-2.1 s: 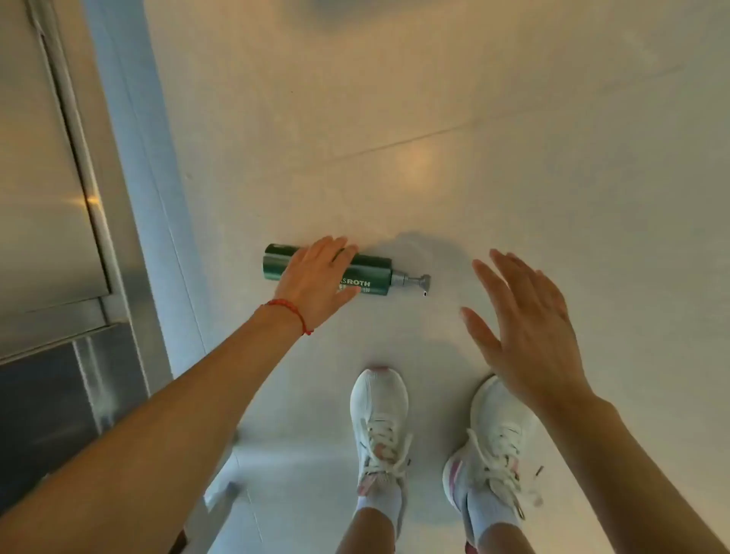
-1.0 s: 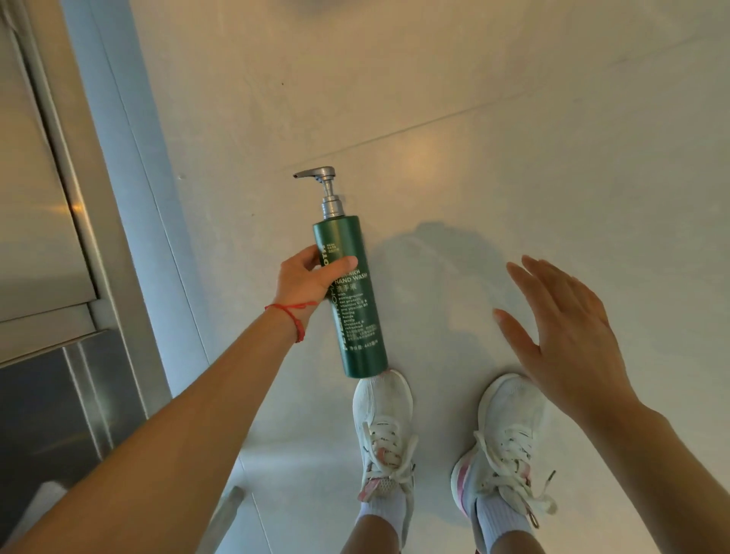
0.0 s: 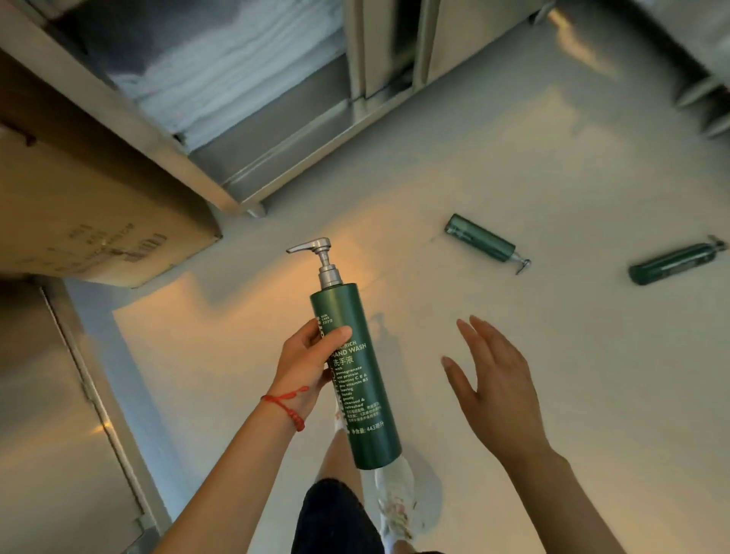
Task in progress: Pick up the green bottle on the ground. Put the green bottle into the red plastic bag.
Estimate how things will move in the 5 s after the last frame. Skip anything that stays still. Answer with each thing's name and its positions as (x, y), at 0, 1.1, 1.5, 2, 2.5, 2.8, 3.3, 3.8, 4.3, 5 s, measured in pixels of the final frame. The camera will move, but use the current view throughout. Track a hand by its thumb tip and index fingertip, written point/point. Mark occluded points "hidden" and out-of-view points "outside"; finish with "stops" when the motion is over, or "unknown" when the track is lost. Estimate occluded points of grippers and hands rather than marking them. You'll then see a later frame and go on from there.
green pump bottle: (354, 366) (507, 161) (465, 191) (453, 204) (500, 129) (586, 2) outside hidden hidden hidden
green pump bottle: (482, 239) (482, 239) (482, 239) (484, 233) (554, 172) (687, 55) outside hidden hidden hidden
left hand: (351, 330)/(350, 318) (521, 148)/(524, 141) (480, 185)/(482, 181) (465, 198)/(469, 194) (517, 122)/(520, 116) outside outside unknown
right hand: (447, 357)/(458, 323) (566, 197)/(574, 200) (509, 235)/(498, 248) (500, 229)/(497, 238) (573, 153)/(572, 155) (714, 15)/(706, 26) outside unknown

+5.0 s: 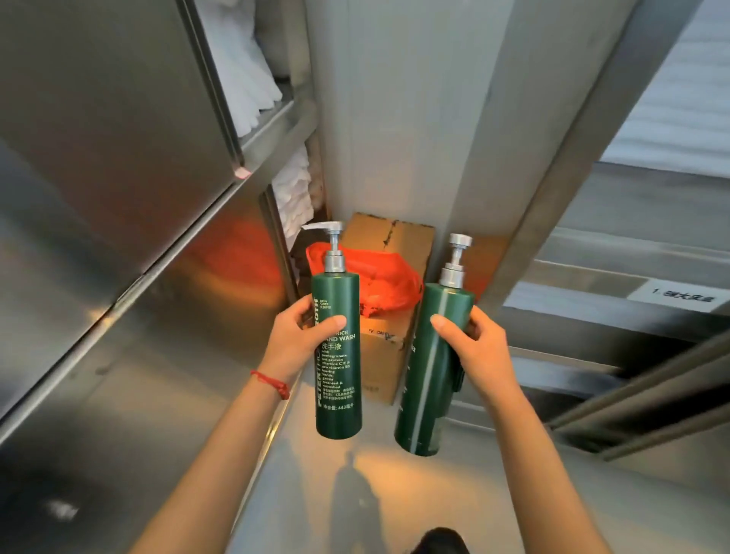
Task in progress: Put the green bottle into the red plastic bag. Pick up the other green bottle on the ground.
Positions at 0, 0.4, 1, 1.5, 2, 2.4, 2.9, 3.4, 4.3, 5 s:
green pump bottle: (336, 347) (334, 272) (343, 234) (356, 245) (365, 241) (367, 245) (368, 243) (369, 241) (367, 247) (367, 247)
green pump bottle: (433, 361) (411, 282) (389, 242) (388, 247) (392, 246) (389, 248) stops
left hand: (350, 325)/(342, 301) (344, 251)/(335, 236) (347, 231)/(340, 209) (362, 243)/(352, 228) (370, 244)/(362, 229) (369, 249)/(364, 232) (369, 246)/(365, 231) (368, 245)/(362, 229) (357, 246)/(352, 239) (373, 298)/(372, 287)
right hand: (431, 318)/(437, 309) (404, 245)/(412, 238) (378, 223)/(397, 214) (375, 239)/(393, 231) (377, 241)/(395, 231) (373, 246)/(390, 231) (374, 243)/(392, 232) (375, 243)/(393, 229) (386, 250)/(401, 242) (401, 313)/(423, 307)

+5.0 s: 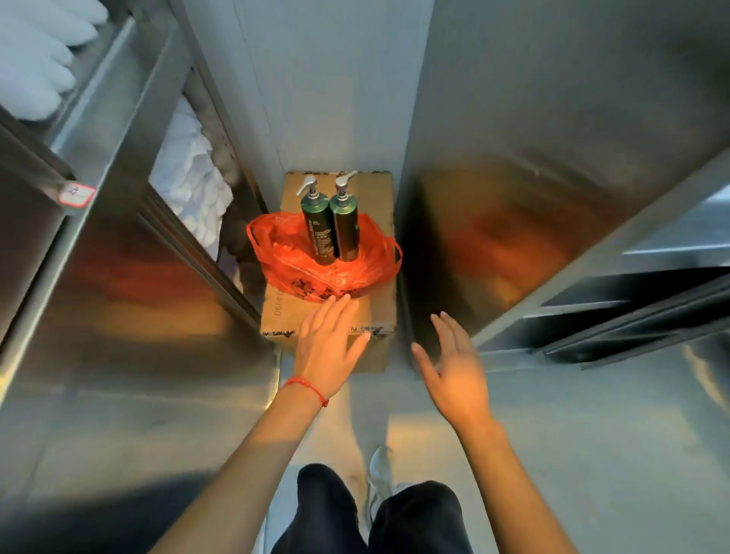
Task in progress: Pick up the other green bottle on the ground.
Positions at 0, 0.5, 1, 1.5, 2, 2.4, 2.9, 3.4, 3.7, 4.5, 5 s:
left hand: (367, 331)/(356, 304) (501, 451)/(493, 406) outside outside outside outside outside outside outside outside outside
right hand: (412, 343)/(431, 316) (568, 510)/(604, 486) outside outside outside outside outside outside outside outside outside

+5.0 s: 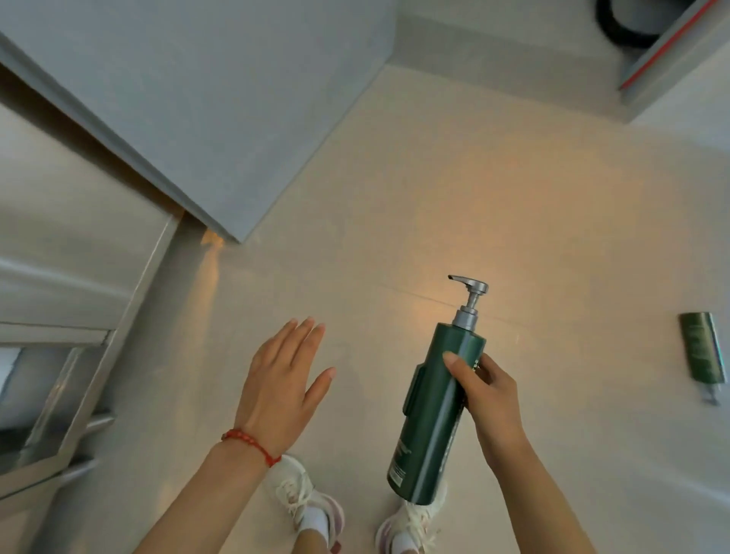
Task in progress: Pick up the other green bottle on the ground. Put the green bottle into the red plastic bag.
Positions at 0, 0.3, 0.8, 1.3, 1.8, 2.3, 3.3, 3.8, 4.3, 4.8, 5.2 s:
green pump bottle: (436, 408) (642, 474) outside outside outside outside outside outside hidden hidden hidden
green pump bottle: (701, 350) (701, 350) (701, 350) (701, 350) (701, 350) (701, 350) outside outside hidden hidden hidden
left hand: (332, 357)/(320, 328) (575, 365)/(538, 328) outside outside outside outside outside outside unknown
right hand: (444, 355)/(444, 350) (677, 416)/(671, 409) outside outside outside outside outside outside unknown

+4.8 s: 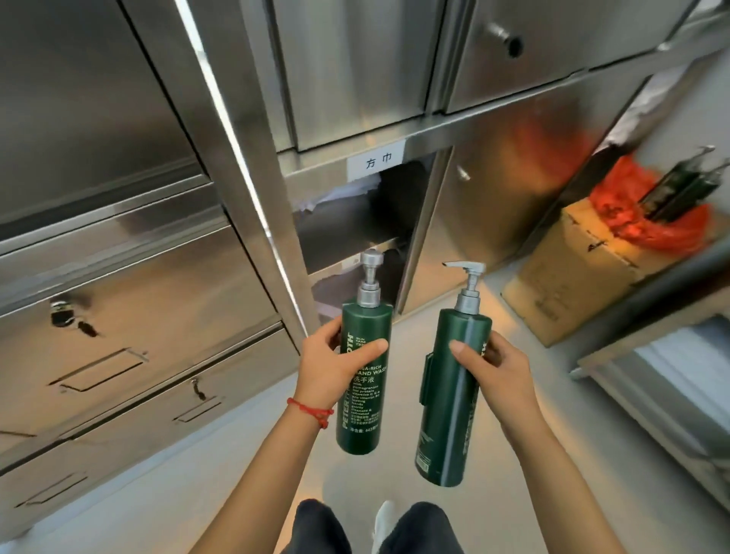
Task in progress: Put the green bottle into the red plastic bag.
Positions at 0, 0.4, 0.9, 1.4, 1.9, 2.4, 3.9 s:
green pump bottle: (453, 391) (567, 291) (667, 220) outside outside outside (719, 183)
green pump bottle: (363, 371) (489, 261) (602, 181) (695, 151) (717, 126) (717, 136) (680, 187)
left hand: (386, 340)/(371, 317) (507, 253)/(504, 227) (623, 184)/(628, 159) (708, 153)/(707, 132) (724, 135)/outside (725, 147)/(724, 130) (683, 195)/(686, 178)
right hand: (449, 340)/(454, 326) (566, 264)/(581, 250) (678, 207)/(693, 205) outside outside outside (688, 197)/(722, 186)

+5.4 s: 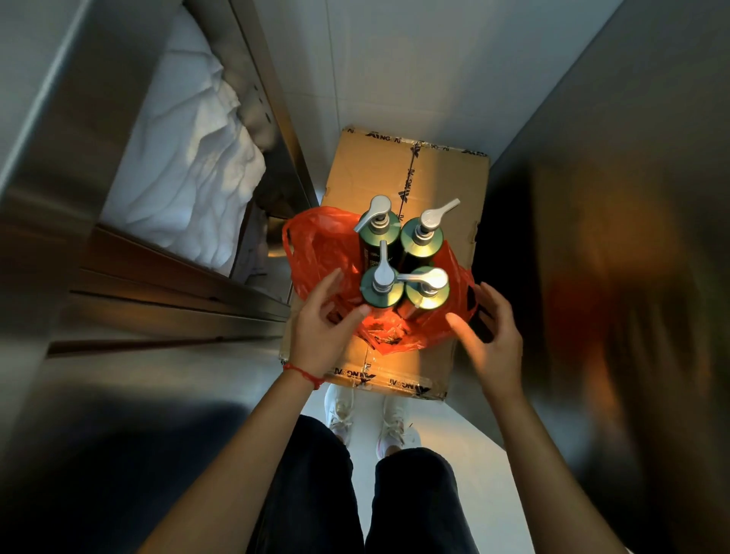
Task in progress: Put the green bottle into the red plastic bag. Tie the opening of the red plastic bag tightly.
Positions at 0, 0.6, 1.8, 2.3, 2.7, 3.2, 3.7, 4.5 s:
red plastic bag: (374, 283) (372, 283) (390, 274) (396, 276) (399, 279) (399, 281) (391, 277) (382, 282)
left hand: (366, 309)/(343, 267) (289, 249)/(276, 241) (370, 182)/(369, 168) (384, 177)/(391, 168) (443, 204)/(452, 169) (462, 235)/(471, 210) (441, 197)/(434, 227) (405, 203)/(411, 190)
right hand: (447, 316)/(476, 281) (468, 293)/(481, 287) (498, 212)/(488, 210) (443, 228)/(440, 221) (454, 220)/(452, 213) (445, 204)/(448, 191) (447, 215)/(451, 208) (406, 227)/(423, 262)

